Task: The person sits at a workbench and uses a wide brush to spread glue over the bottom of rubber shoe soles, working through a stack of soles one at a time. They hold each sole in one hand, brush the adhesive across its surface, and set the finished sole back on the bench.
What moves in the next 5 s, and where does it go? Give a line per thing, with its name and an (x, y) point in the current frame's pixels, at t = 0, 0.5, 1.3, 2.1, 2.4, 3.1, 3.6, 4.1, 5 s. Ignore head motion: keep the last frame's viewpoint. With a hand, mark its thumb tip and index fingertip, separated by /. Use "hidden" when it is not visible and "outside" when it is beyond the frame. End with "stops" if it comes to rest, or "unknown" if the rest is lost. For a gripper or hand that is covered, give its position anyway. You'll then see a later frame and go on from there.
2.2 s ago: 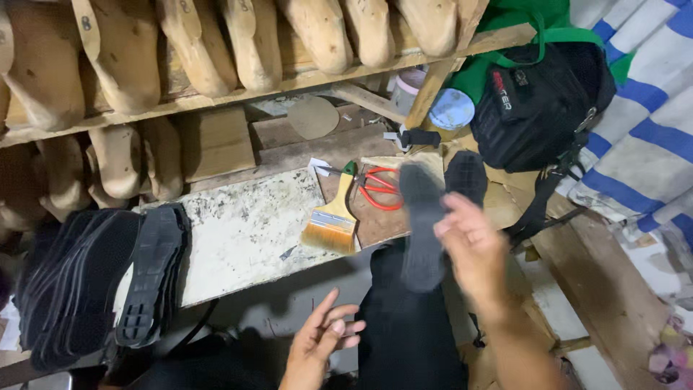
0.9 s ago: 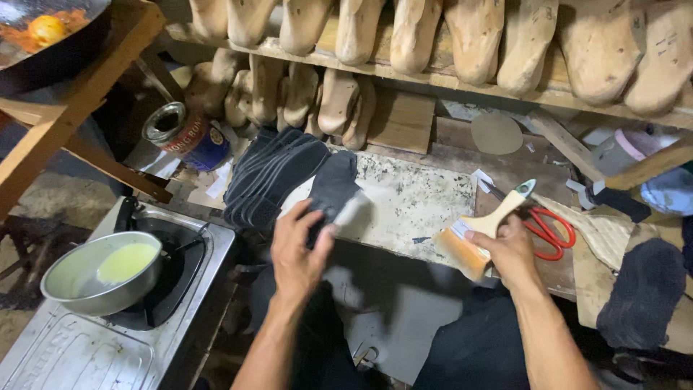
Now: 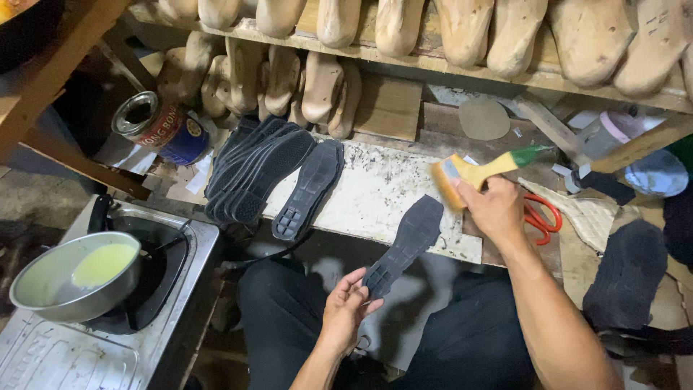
wide wooden brush with green tip: (479, 173) (439, 277) (476, 263) (433, 308) (428, 331) (428, 277) (447, 173) (413, 295) (413, 208)
black rubber shoe sole: (405, 247) (414, 243) (423, 232) (429, 241) (426, 239) (398, 226) (394, 235) (402, 224) (387, 244)
left hand: (363, 286)/(366, 271) (372, 284)/(379, 269) (381, 275)/(388, 257) (386, 278)/(393, 261) (379, 275)/(385, 256) (366, 275)/(371, 265) (363, 279)/(367, 264) (368, 278)/(373, 263) (365, 278)/(366, 267)
right hand: (459, 182)/(469, 178) (419, 287)/(427, 284) (443, 277)/(445, 269) (414, 312)/(417, 294) (414, 341)/(413, 325) (408, 283)/(408, 270) (434, 181)/(441, 187) (392, 299)/(395, 289) (398, 231)/(393, 216)

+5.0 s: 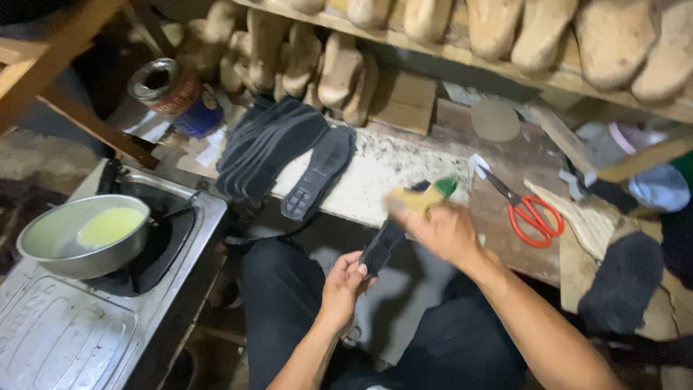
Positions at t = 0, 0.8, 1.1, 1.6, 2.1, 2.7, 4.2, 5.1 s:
wide wooden brush with green tip: (418, 200) (500, 190) (424, 223) (425, 278) (495, 215) (484, 214) (486, 216) (455, 156)
black rubber shoe sole: (388, 236) (415, 246) (405, 248) (411, 242) (417, 257) (482, 285) (627, 279) (627, 279)
black rubber shoe sole: (319, 172) (319, 172) (319, 172) (319, 172) (319, 172) (319, 172) (324, 166) (391, 225)
left hand: (363, 267)/(365, 257) (383, 281)/(377, 256) (377, 280)/(371, 258) (370, 282)/(364, 265) (384, 302)/(380, 278) (401, 351)/(404, 319) (314, 207)/(301, 180) (353, 266)/(353, 248)
right hand: (402, 222)/(398, 207) (472, 197)/(474, 195) (424, 235)/(429, 227) (416, 285)/(417, 267) (494, 216)/(499, 228) (503, 296)/(521, 270) (473, 225)/(510, 213) (433, 180)/(440, 175)

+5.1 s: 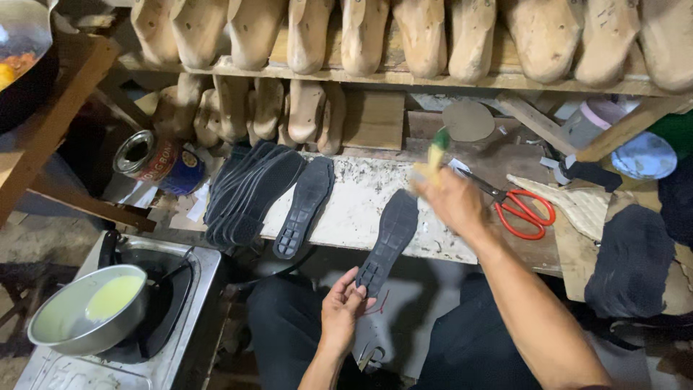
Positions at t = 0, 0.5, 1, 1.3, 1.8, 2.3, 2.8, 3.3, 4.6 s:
wide wooden brush with green tip: (432, 166) (439, 255) (421, 307) (429, 306) (410, 310) (413, 235) (413, 193) (428, 204) (397, 233)
black rubber shoe sole: (389, 243) (400, 242) (406, 238) (405, 240) (405, 243) (398, 246) (395, 247) (400, 252) (387, 247)
left hand: (360, 290)/(357, 271) (371, 292)/(372, 275) (378, 294)/(377, 271) (373, 293)/(379, 275) (363, 290)/(384, 275) (375, 298)/(373, 276) (368, 294)/(365, 273) (365, 296)/(365, 276) (358, 282)/(359, 269)
right hand: (420, 190)/(427, 183) (414, 278)/(423, 277) (413, 315)/(415, 300) (414, 317)/(420, 308) (407, 316)/(411, 302) (412, 252)/(433, 253) (418, 193)/(429, 187) (427, 221)/(431, 209) (415, 239)/(407, 228)

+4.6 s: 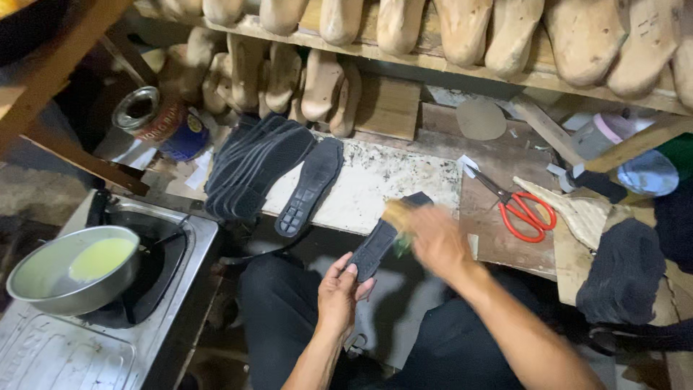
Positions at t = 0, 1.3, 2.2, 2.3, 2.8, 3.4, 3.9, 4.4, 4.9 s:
wide wooden brush with green tip: (401, 222) (468, 183) (457, 191) (453, 195) (450, 199) (450, 199) (450, 199) (464, 198) (392, 224)
black rubber shoe sole: (384, 236) (395, 235) (365, 245) (352, 252) (436, 292) (614, 273) (627, 268) stops
black rubber shoe sole: (310, 186) (310, 186) (310, 186) (310, 186) (310, 186) (310, 186) (313, 185) (361, 219) (383, 234)
left hand: (351, 267)/(353, 255) (369, 284)/(372, 268) (348, 286)/(337, 260) (343, 290)/(331, 263) (415, 337)/(408, 301) (390, 331)/(396, 304) (297, 230)/(281, 206) (352, 249)/(343, 225) (352, 279)/(350, 259)
right hand: (415, 230)/(409, 219) (445, 198)/(445, 198) (448, 193)/(447, 192) (444, 200)/(447, 205) (473, 273)/(471, 244) (627, 267)/(643, 253) (509, 241)/(518, 223) (443, 207)/(477, 182) (388, 243)/(384, 225)

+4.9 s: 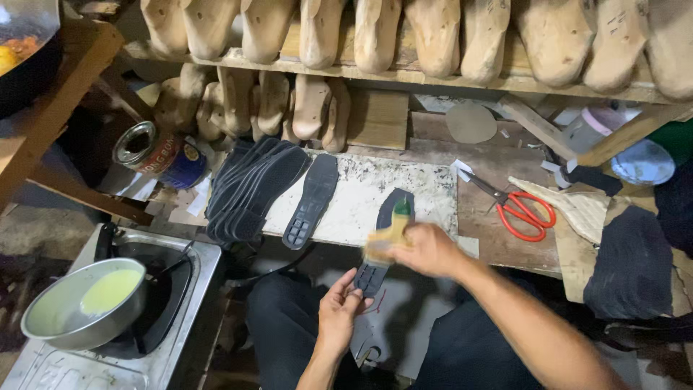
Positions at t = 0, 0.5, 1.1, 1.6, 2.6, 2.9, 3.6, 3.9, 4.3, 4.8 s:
wide wooden brush with green tip: (390, 234) (419, 235) (440, 276) (413, 307) (414, 301) (404, 237) (483, 188) (470, 200) (434, 164) (379, 292)
black rubber shoe sole: (384, 244) (390, 235) (395, 236) (401, 239) (402, 238) (394, 243) (398, 244) (382, 239) (386, 242) (393, 233)
left hand: (358, 291)/(355, 271) (362, 283)/(364, 265) (368, 286)/(369, 268) (364, 285)/(376, 270) (355, 279)/(381, 272) (369, 289)/(366, 271) (371, 293)/(363, 267) (353, 274)/(363, 266) (352, 278)/(366, 275) (354, 270)/(372, 258)
right hand: (391, 253)/(385, 235) (402, 250)/(412, 242) (412, 295)/(416, 292) (404, 310)/(407, 294) (407, 315)/(407, 298) (406, 258)/(426, 258) (464, 201)/(470, 203) (446, 213)/(449, 209) (422, 182)/(432, 180) (387, 288)/(388, 279)

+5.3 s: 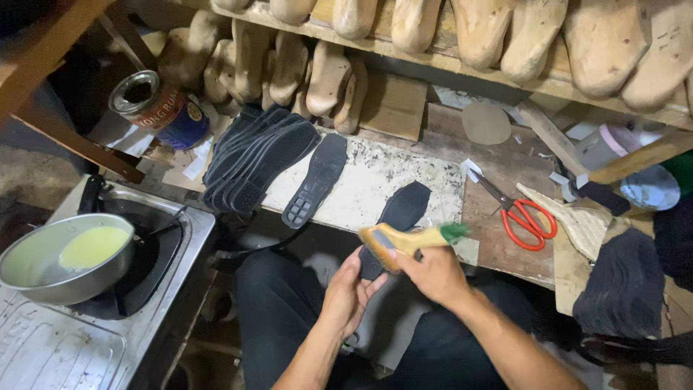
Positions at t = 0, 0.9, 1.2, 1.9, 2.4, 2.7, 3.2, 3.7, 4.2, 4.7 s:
wide wooden brush with green tip: (406, 242) (468, 168) (388, 224) (437, 154) (456, 195) (452, 196) (452, 196) (452, 196) (449, 193) (446, 190)
black rubber shoe sole: (394, 227) (390, 223) (372, 224) (372, 228) (397, 251) (426, 286) (608, 287) (626, 283) stops
black rubber shoe sole: (316, 181) (316, 181) (316, 181) (316, 181) (316, 181) (316, 181) (316, 181) (324, 181) (372, 228) (374, 233)
left hand: (350, 255)/(370, 246) (365, 269)/(363, 250) (335, 256)/(351, 259) (337, 261)/(354, 267) (394, 298)/(404, 296) (408, 334)/(418, 320) (323, 254)/(326, 236) (307, 230)/(298, 206) (343, 273)/(344, 257) (349, 272)/(353, 262)
right hand: (396, 254)/(401, 242) (444, 173)/(452, 178) (384, 231)/(384, 220) (420, 161)/(437, 164) (443, 215)/(445, 225) (444, 279)/(452, 248) (638, 287)/(654, 275) (522, 253)/(537, 237) (441, 190)/(509, 170) (432, 195)/(494, 166)

